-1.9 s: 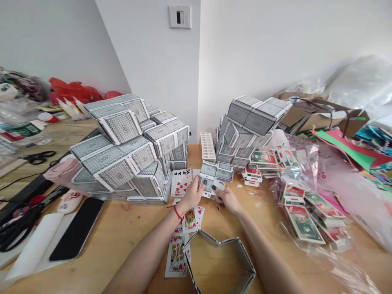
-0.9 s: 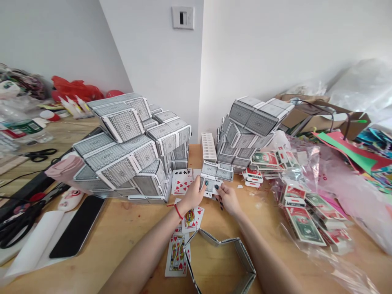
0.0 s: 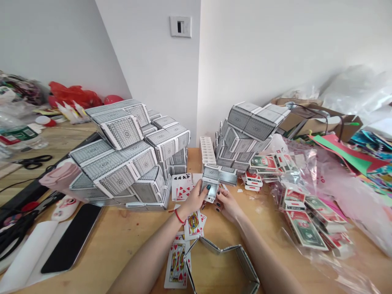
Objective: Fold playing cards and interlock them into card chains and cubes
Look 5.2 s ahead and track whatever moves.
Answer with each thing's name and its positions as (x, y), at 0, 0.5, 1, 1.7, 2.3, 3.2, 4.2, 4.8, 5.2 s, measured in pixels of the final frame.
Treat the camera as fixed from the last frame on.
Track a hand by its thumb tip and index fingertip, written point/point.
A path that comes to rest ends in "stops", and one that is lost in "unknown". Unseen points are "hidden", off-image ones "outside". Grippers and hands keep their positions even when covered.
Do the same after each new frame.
folded playing-card panel: (215, 178) (218, 180) (218, 180) (219, 184) (215, 178) (208, 171) (202, 171) (195, 164) (202, 173)
loop of interlocked playing cards: (221, 268) (221, 268) (221, 268) (221, 268) (221, 268) (223, 267) (229, 216) (216, 208) (215, 216)
left hand: (209, 187)/(210, 184) (213, 194)/(211, 189) (214, 195)/(211, 187) (218, 197)/(215, 188) (209, 186)/(210, 183) (205, 188)/(202, 177) (197, 182)/(196, 176) (187, 179)/(187, 172) (190, 183)/(188, 175)
right hand: (216, 193)/(215, 197) (211, 193)/(216, 202) (217, 189)/(216, 197) (216, 192)/(219, 195) (215, 190)/(217, 197) (228, 233)/(222, 243) (230, 189)/(225, 191) (228, 182)/(223, 178) (234, 191)/(223, 189)

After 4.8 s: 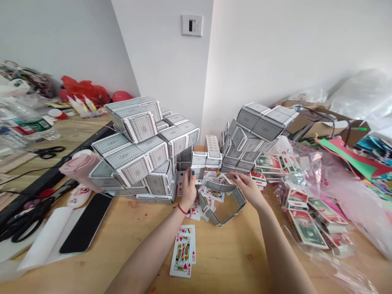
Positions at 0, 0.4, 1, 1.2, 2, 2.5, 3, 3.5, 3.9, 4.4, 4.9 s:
folded playing-card panel: (202, 161) (208, 169) (207, 166) (209, 165) (214, 170) (226, 182) (228, 196) (237, 187) (239, 187) (233, 192) (228, 192)
loop of interlocked playing cards: (222, 203) (221, 210) (216, 203) (215, 202) (214, 203) (223, 211) (223, 211) (222, 205) stops
left hand: (194, 174)/(194, 168) (196, 179)/(195, 171) (199, 176)/(195, 167) (199, 175)/(198, 166) (201, 176)/(202, 172) (211, 186)/(222, 184) (223, 195)/(226, 175) (205, 181)/(213, 182) (217, 214)/(214, 179) (219, 214)/(217, 189) (220, 209)/(219, 182)
right hand: (233, 180)/(228, 176) (239, 188)/(228, 186) (233, 181)/(219, 184) (227, 186)/(219, 184) (217, 198)/(216, 184) (254, 178)/(246, 165) (238, 203)/(229, 180) (247, 193)/(240, 179) (250, 195)/(244, 181) (237, 203)/(232, 186) (232, 202)/(226, 185)

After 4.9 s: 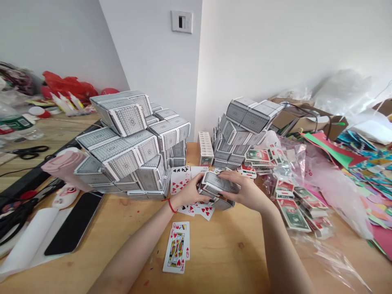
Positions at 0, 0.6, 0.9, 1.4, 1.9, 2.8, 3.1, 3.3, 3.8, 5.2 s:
folded playing-card panel: (219, 184) (215, 185) (212, 184) (210, 184) (212, 183) (211, 178) stops
loop of interlocked playing cards: (216, 197) (215, 198) (214, 198) (212, 197) (211, 197) (208, 195) (207, 195) (207, 194) stops
left hand: (211, 201)/(211, 176) (210, 202)/(210, 177) (209, 202)/(210, 175) (208, 195)/(208, 177) (204, 189)/(202, 175) (199, 188)/(196, 178) (197, 189)/(195, 181) (196, 189)/(194, 180) (197, 188)/(197, 182) (198, 188)/(199, 186)
right hand: (222, 194)/(217, 178) (217, 195)/(213, 179) (215, 195)/(209, 181) (211, 195)/(206, 183) (231, 184)/(231, 193) (220, 192)/(220, 194) (221, 191)/(223, 195) (222, 191)/(223, 194) (222, 190)/(222, 192) (224, 189)/(222, 185)

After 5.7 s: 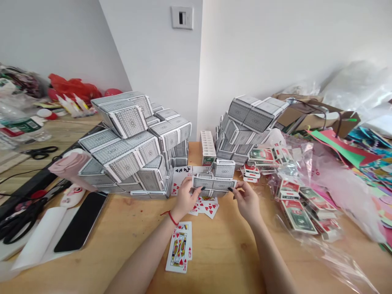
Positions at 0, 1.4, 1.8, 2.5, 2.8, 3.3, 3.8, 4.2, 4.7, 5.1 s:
left hand: (200, 187)/(200, 186) (203, 192)/(199, 174) (206, 197)/(199, 178) (207, 200)/(210, 184) (208, 199)/(206, 183) (210, 200)/(206, 183) (204, 195)/(203, 178) (201, 195)/(207, 181) (203, 196)/(205, 178) (210, 206)/(209, 181)
right hand: (232, 188)/(234, 190) (228, 190)/(228, 191) (228, 189)/(233, 180) unknown

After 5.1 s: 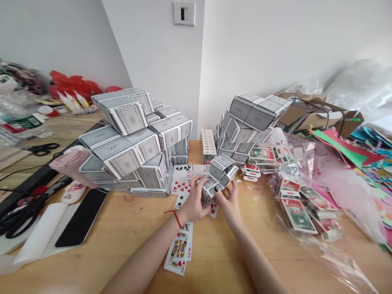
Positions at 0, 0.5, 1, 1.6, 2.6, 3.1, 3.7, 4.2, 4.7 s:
folded playing-card panel: (221, 174) (217, 174) (213, 175) (212, 174) (212, 175) (214, 174) stops
left hand: (209, 204)/(209, 180) (211, 200)/(207, 182) (204, 186)/(206, 184) (204, 186)/(204, 183) (204, 186)/(205, 182) (214, 207)/(200, 175) (207, 192)/(207, 180) (206, 190)/(205, 180) (206, 188)/(208, 187)
right hand: (218, 189)/(230, 177) (218, 190)/(228, 177) (216, 191)/(214, 185) (216, 193)/(214, 184) (214, 194)/(215, 184) (217, 189)/(217, 184) (214, 194)/(216, 182) (213, 194)/(213, 187) (213, 193)/(210, 185)

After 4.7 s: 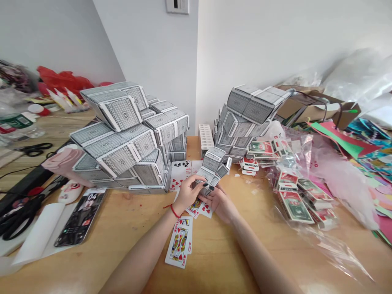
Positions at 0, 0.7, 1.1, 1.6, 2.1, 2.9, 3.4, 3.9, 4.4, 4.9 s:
folded playing-card panel: (213, 167) (212, 167) (210, 169) (210, 169) (205, 170) (208, 177) (200, 172) (199, 168) (202, 170) (203, 170)
loop of interlocked playing cards: (206, 185) (205, 185) (205, 186) (204, 186) (200, 189) (203, 197) (192, 197) (193, 195) (195, 200) (196, 200)
left hand: (205, 183)/(206, 182) (202, 181)/(199, 167) (203, 179)/(203, 175) (201, 177)/(202, 170) (199, 180)/(199, 174) (200, 186)/(204, 180) (205, 170)/(205, 165) (198, 159)/(199, 164) (201, 160)/(206, 164) (201, 160)/(204, 165)
right hand: (212, 188)/(208, 180) (209, 191)/(211, 181) (205, 195)/(209, 181) (203, 197)/(208, 183) (209, 192)/(208, 184) (215, 190)/(222, 168) (209, 184)/(213, 161) (214, 180)/(222, 165) (214, 179)/(220, 165) (213, 177)/(220, 165)

